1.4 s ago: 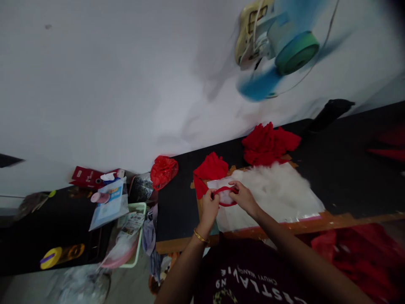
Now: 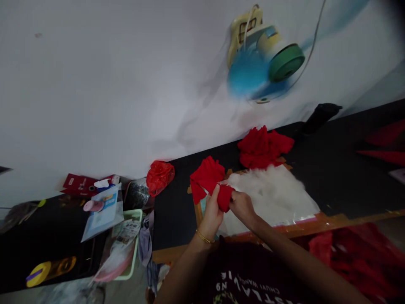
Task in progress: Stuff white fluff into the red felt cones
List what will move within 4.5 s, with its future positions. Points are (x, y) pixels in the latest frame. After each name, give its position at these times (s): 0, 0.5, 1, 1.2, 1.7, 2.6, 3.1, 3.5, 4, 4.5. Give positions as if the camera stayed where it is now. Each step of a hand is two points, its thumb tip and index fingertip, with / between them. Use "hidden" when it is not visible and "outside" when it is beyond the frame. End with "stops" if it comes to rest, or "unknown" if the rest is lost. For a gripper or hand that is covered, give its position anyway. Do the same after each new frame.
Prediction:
red felt cone: (225, 198) (219, 192) (215, 193) (212, 195) (217, 194) (210, 195) (212, 194) (212, 196) (212, 201) (209, 198)
tuft of white fluff: (225, 200) (225, 198) (225, 196) (222, 197) (224, 198) (227, 198) (227, 197) (223, 198) (219, 199) (215, 201)
left hand: (219, 185)/(223, 184) (216, 185)/(222, 185) (220, 191)/(220, 191) (214, 191)/(215, 191) (222, 193)/(223, 191) (217, 194)/(216, 192) (216, 193)/(217, 190) (223, 198)/(219, 194) (212, 194)/(207, 186) (201, 187)/(207, 188)
right hand: (227, 199)/(225, 200) (227, 194)/(225, 188) (226, 199)/(223, 200) (228, 199)/(225, 198) (226, 199)/(225, 196) (224, 200)/(225, 201) (227, 199)/(228, 196) (226, 200)/(225, 200) (221, 198)/(226, 204) (222, 209)/(212, 204)

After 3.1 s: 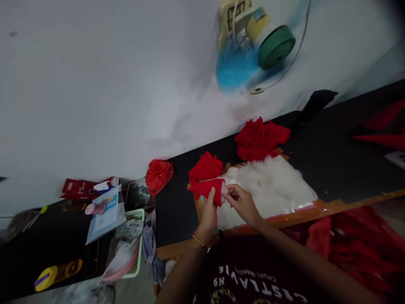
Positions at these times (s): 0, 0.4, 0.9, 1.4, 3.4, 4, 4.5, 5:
red felt cone: (210, 189) (210, 191) (210, 195) (207, 193) (221, 199) (224, 193) (225, 200) (227, 195)
tuft of white fluff: (225, 191) (221, 192) (217, 193) (213, 195) (223, 201) (226, 197) (226, 202) (227, 196)
left hand: (214, 187)/(215, 185) (222, 192)/(217, 188) (209, 189)/(205, 181) (199, 183)/(205, 184) (215, 186)/(224, 189) (222, 199)/(223, 192) (221, 200)/(218, 192) (225, 200)/(219, 199)
right hand: (225, 193)/(226, 190) (224, 193)/(223, 194) (219, 192)/(224, 198) (221, 203)/(210, 199) (227, 195)/(222, 192) (226, 195)/(225, 192) (227, 195)/(222, 189) (233, 190)/(228, 186)

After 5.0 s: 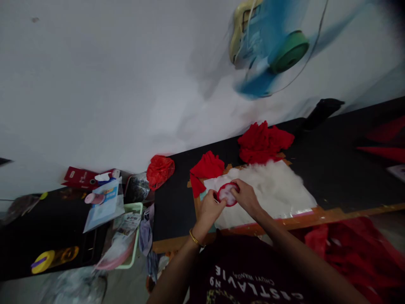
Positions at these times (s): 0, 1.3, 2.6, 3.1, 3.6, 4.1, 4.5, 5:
red felt cone: (227, 194) (228, 197) (229, 197) (230, 194) (216, 193) (222, 197) (224, 197) (230, 199)
left hand: (225, 198)/(219, 197) (222, 197)/(221, 189) (225, 192)/(223, 198) (226, 196)/(224, 196) (216, 187)/(219, 187) (218, 191)/(225, 191) (226, 195)/(230, 194) (238, 204)/(233, 196)
right hand: (234, 190)/(229, 185) (231, 196)/(228, 191) (229, 191)/(229, 192) (235, 194)/(233, 190) (229, 205)/(221, 200) (229, 202)/(227, 205) (234, 205)/(225, 196) (238, 202)/(233, 199)

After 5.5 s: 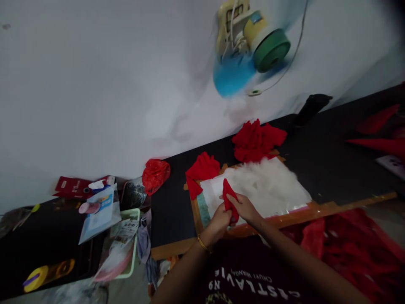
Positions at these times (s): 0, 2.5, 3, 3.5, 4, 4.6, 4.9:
red felt cone: (230, 201) hidden hidden (322, 153) stops
red felt cone: (194, 188) (194, 188) (192, 190) (193, 188) (207, 199) (205, 200) (202, 197)
left hand: (236, 212)/(236, 210) (230, 235)/(230, 228) (199, 204)/(198, 197) (189, 190)/(191, 189) (217, 205)/(215, 198) (211, 193)/(209, 197) (216, 196)/(212, 197)

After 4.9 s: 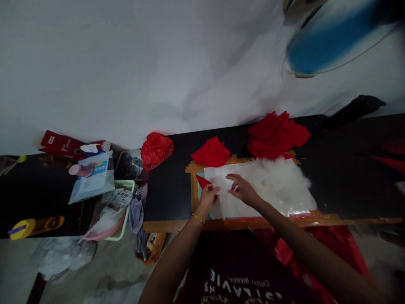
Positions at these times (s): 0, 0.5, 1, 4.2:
red felt cone: (204, 184) (208, 187) (218, 190) (233, 205)
tuft of white fluff: (221, 187) (236, 207) (224, 200) hidden
left hand: (221, 186)/(215, 187) (217, 200)/(216, 194) (221, 193)/(222, 189) (227, 182)/(227, 188)
right hand: (229, 190)/(225, 179) (240, 200)/(240, 202) (227, 196)/(227, 198) (231, 216)/(222, 203)

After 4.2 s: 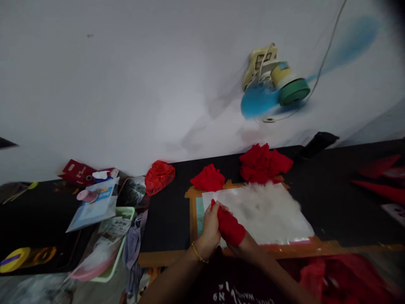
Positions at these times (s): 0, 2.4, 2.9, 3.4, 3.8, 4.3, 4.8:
red felt cone: (229, 225) (201, 216) stops
tuft of white fluff: hidden (241, 208) (248, 215) (241, 213) (235, 214) (225, 213) (224, 210)
left hand: (220, 200)/(220, 206) (235, 209)/(234, 199) (246, 210)/(245, 215) (237, 212)/(235, 216) (229, 215)/(229, 219) (220, 210)/(219, 213) (223, 207)/(222, 206)
right hand: (226, 235)/(217, 222) (251, 216)/(249, 217) (254, 215)/(251, 215) (249, 213)/(247, 213) (238, 215)/(237, 213) (229, 209)/(230, 210) (229, 207)/(230, 210)

